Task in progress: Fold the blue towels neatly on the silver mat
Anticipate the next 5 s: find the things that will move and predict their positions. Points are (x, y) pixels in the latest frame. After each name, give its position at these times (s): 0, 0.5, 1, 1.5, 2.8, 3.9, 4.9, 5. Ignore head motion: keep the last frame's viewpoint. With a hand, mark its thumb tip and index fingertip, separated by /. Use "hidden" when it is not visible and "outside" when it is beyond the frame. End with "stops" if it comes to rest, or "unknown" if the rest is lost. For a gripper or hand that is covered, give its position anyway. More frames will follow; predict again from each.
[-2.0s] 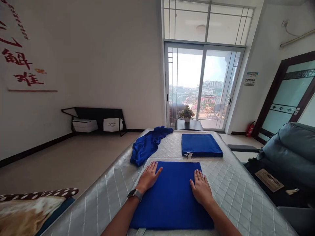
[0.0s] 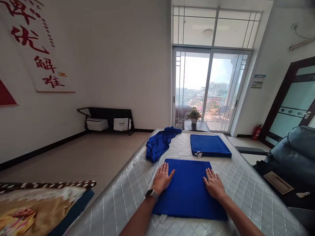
left hand: (174, 171)/(168, 165) (174, 171)/(167, 165) (207, 189)/(203, 177) (191, 186)/(185, 175) (172, 187)/(167, 176) (184, 205)/(181, 188) (172, 211)/(169, 192) (172, 211)/(169, 192)
right hand: (205, 179)/(207, 170) (205, 188)/(208, 178) (208, 189)/(209, 178) (207, 188)/(209, 178) (211, 204)/(213, 191) (212, 207)/(212, 193) (215, 213)/(215, 200) (214, 206)/(212, 194)

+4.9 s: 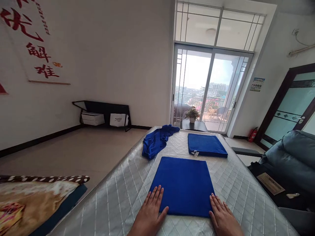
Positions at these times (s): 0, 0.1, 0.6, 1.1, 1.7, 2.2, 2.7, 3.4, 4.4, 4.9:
left hand: (167, 208)/(164, 190) (166, 208)/(164, 190) (168, 206)/(164, 188) (207, 189)/(203, 177) (168, 175)/(163, 167) (169, 175)/(163, 167) (169, 175)/(163, 166) (206, 173)/(204, 164) (173, 158)/(166, 154) (206, 170)/(202, 163)
right hand: (209, 212)/(209, 199) (208, 205)/(207, 192) (200, 183)/(202, 174) (202, 184)/(202, 174) (201, 182)/(203, 173) (200, 177)/(201, 169) (199, 169)/(201, 162) (202, 170)/(201, 163) (200, 168)/(201, 161) (201, 170)/(201, 163)

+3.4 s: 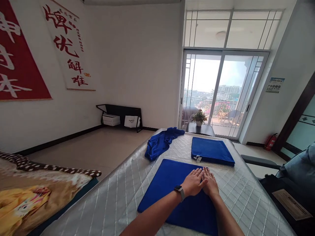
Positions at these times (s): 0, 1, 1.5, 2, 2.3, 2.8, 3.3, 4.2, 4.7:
left hand: (206, 181)/(205, 171) (173, 161)/(167, 157) (207, 177)/(203, 169) (175, 164)/(170, 159) (173, 164)/(169, 159) (173, 164)/(168, 159) (173, 165)/(169, 159) (183, 173)/(180, 165) (171, 171)/(166, 163)

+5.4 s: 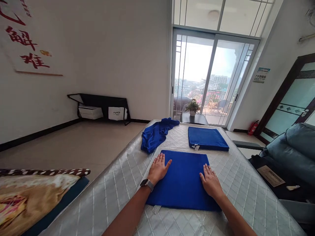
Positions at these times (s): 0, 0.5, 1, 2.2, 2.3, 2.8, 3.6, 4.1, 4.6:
left hand: (171, 162)/(165, 154) (169, 163)/(163, 155) (187, 169)/(183, 158) (171, 160)/(165, 154) (170, 160)/(164, 154) (203, 195)/(201, 176) (164, 202)/(162, 183) stops
right hand: (201, 174)/(204, 165) (201, 175)/(204, 167) (202, 175)/(205, 167) (202, 175)/(204, 167) (202, 175)/(204, 167) (202, 178)/(202, 168) (202, 176)/(204, 166) (203, 190)/(204, 178) (204, 198)/(207, 185)

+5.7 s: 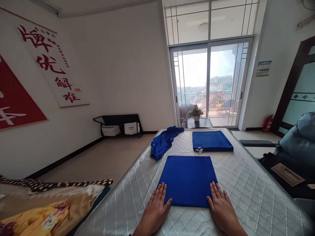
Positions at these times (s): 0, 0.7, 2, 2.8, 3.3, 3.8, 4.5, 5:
left hand: (170, 200)/(167, 184) (170, 201)/(165, 185) (206, 182)/(205, 170) (173, 172)/(169, 164) (173, 172)/(168, 164) (172, 172)/(168, 164) (210, 164)/(208, 156) (185, 160)/(182, 155)
right hand: (208, 198)/(210, 185) (208, 197)/(210, 185) (206, 177)/(206, 169) (205, 177)/(206, 169) (203, 162)/(205, 156) (203, 161)/(205, 156) (206, 164)/(204, 157) unknown

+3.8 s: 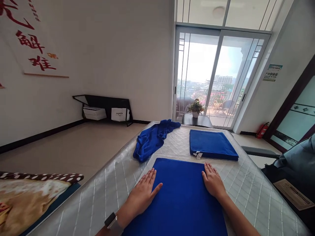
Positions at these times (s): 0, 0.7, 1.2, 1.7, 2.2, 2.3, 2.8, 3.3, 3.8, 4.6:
left hand: (160, 185)/(156, 171) (215, 181)/(211, 168) (180, 169)/(176, 160) (167, 166)/(162, 158) (166, 166)/(162, 158) (166, 166)/(162, 158) (167, 165)/(162, 156) (212, 181)/(212, 172) (180, 172)/(178, 162) (164, 168)/(161, 160)

